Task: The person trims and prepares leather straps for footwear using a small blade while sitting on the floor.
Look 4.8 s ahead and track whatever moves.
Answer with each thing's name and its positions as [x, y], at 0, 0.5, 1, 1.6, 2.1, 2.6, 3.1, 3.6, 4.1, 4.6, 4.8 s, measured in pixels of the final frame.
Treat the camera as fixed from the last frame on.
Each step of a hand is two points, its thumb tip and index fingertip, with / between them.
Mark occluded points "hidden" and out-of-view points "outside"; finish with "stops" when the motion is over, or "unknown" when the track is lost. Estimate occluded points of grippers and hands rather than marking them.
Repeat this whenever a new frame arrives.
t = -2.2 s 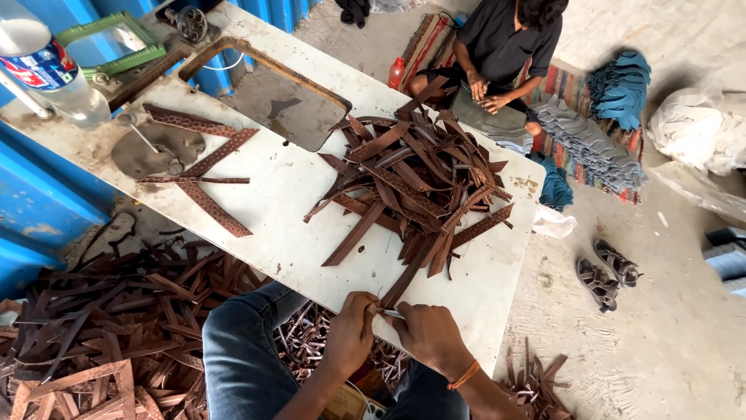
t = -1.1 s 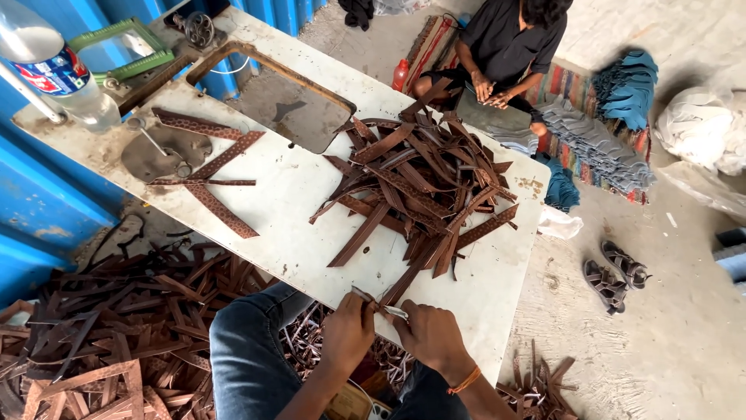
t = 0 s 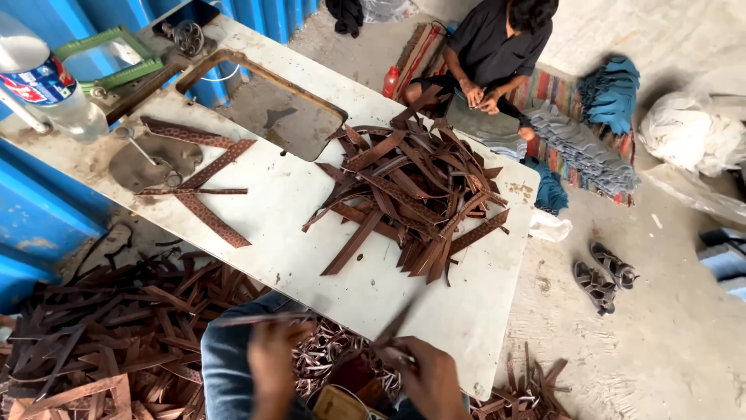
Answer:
small metal thread snips: [397, 356] hidden hidden hidden hidden hidden [431, 345] [430, 336] [401, 343] [410, 338] [397, 330]
brown V-shaped leather strap: [390, 330] [124, 325] hidden hidden hidden hidden hidden hidden hidden hidden hidden
brown V-shaped leather strap: hidden hidden [478, 225] [483, 233] [519, 294] [384, 313] [394, 316] [395, 320] [393, 318] [398, 324] [389, 315]
thin leather offcut strip: hidden hidden hidden hidden hidden [355, 317] [423, 324] [399, 324] [377, 324] [244, 335] hidden
left hand: [294, 321]/[295, 319] [359, 370]/[361, 372] [335, 349]/[328, 351] [341, 364]/[340, 366] [333, 354]/[332, 349] [336, 371]/[337, 366] [392, 336]/[386, 322] [392, 347]/[393, 325] [380, 316]/[380, 315] [268, 332]/[276, 344] [327, 346]/[331, 339]
right hand: [399, 358]/[395, 344] [324, 340]/[315, 325] [469, 227]/[466, 229] [468, 227]/[469, 229] [536, 296]/[532, 285] [406, 293]/[405, 280] [421, 340]/[428, 336] [420, 329]/[421, 332] [393, 347]/[408, 348] [398, 342]/[415, 325] [385, 336]/[402, 322]

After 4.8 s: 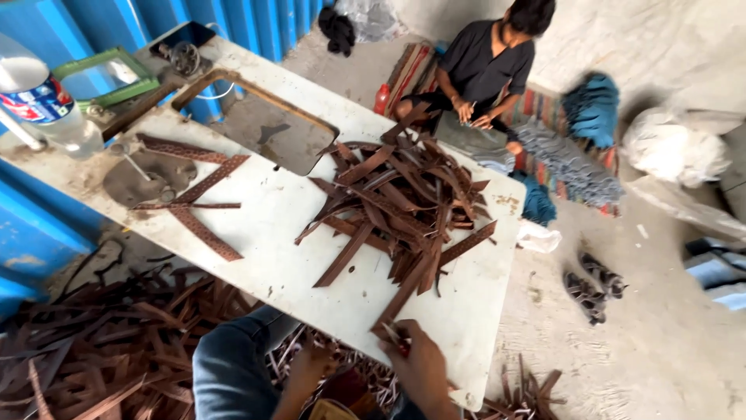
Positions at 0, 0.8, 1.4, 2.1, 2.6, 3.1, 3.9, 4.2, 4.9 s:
small metal thread snips: [394, 336] hidden hidden [428, 360] [468, 343] [386, 349] [425, 354] [438, 363] [398, 332]
brown V-shaped leather strap: [469, 243] [479, 247] [466, 341] [373, 317] [376, 313] [384, 311] [387, 312] [386, 314] [386, 308]
left hand: [324, 355]/[328, 349] [337, 374]/[337, 370] [390, 375]/[378, 348] [382, 339]/[388, 352] [380, 334]/[372, 322] [377, 351]/[379, 318] [386, 323]/[379, 327] [385, 328]/[382, 328] [377, 322]/[375, 323]
right hand: [382, 343]/[398, 328] [461, 273]/[462, 255] [475, 358]/[473, 353] [420, 365]/[422, 344] [444, 334]/[450, 316] [382, 351]/[384, 349] [420, 355]/[423, 334] [426, 357]/[427, 346] [398, 339]/[409, 339]

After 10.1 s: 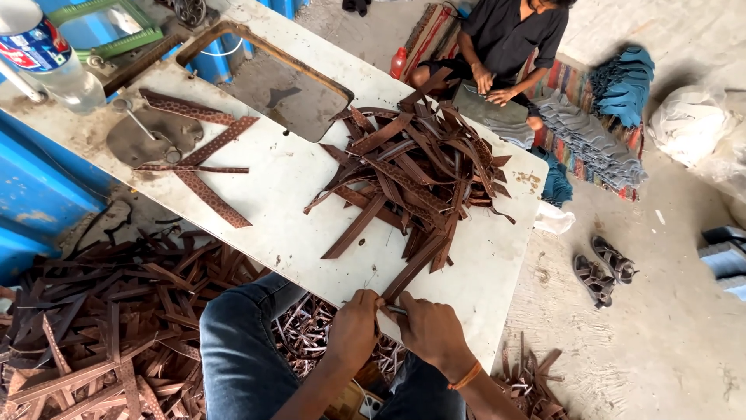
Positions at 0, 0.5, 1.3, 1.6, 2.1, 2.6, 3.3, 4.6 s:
small metal thread snips: [396, 309] [397, 310] [387, 306] [385, 305] [408, 333] hidden hidden hidden
brown V-shaped leather strap: [395, 288] [396, 290] [390, 287] [389, 286] [387, 309] [172, 352] hidden hidden
brown V-shaped leather strap: [354, 226] [354, 226] [354, 226] [354, 226] [354, 226] [354, 226] [372, 280] [252, 353]
thin leather offcut strip: hidden [363, 309] [351, 306] [348, 306] [258, 331] hidden hidden hidden
left hand: [378, 310]/[374, 304] [368, 304]/[368, 303] [358, 294]/[359, 298] [357, 295]/[361, 301] [273, 317]/[278, 311] [337, 339]/[333, 326] [374, 304]/[367, 305] [365, 312]/[380, 306]
right hand: [398, 314]/[407, 306] [395, 313]/[407, 306] [386, 311]/[399, 299] [381, 309]/[396, 302] [389, 336]/[403, 316] [334, 333]/[336, 313] [401, 329]/[398, 325] [427, 339]/[425, 327]

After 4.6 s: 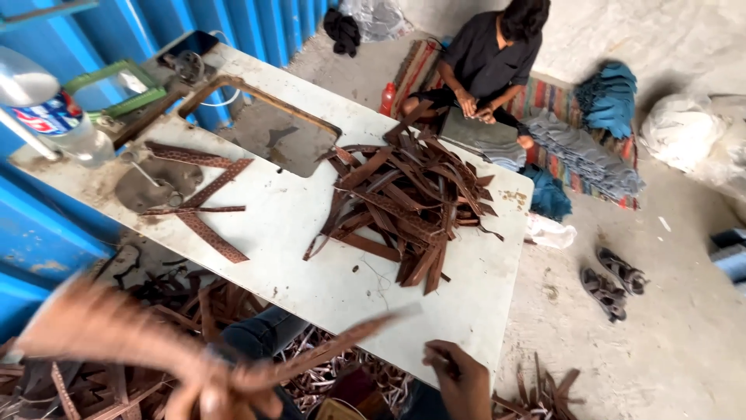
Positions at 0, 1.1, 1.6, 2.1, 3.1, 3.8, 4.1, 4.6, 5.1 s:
small metal thread snips: hidden [421, 329] [404, 341] [406, 349] [403, 330] stops
brown V-shaped leather strap: [251, 376] [379, 318] [388, 307] stops
left hand: [364, 334]/[379, 328] [372, 320]/[367, 299] [385, 331]/[385, 317] [391, 325]/[382, 322] [387, 327]/[382, 328] [381, 321]/[381, 319] [383, 321]/[382, 320] [384, 321]/[383, 319] [377, 319]/[377, 320]
right hand: [432, 359]/[429, 347] [416, 326]/[418, 319] [399, 345]/[406, 326] [401, 350]/[409, 336] [406, 340]/[409, 329] [405, 340]/[406, 325] stops

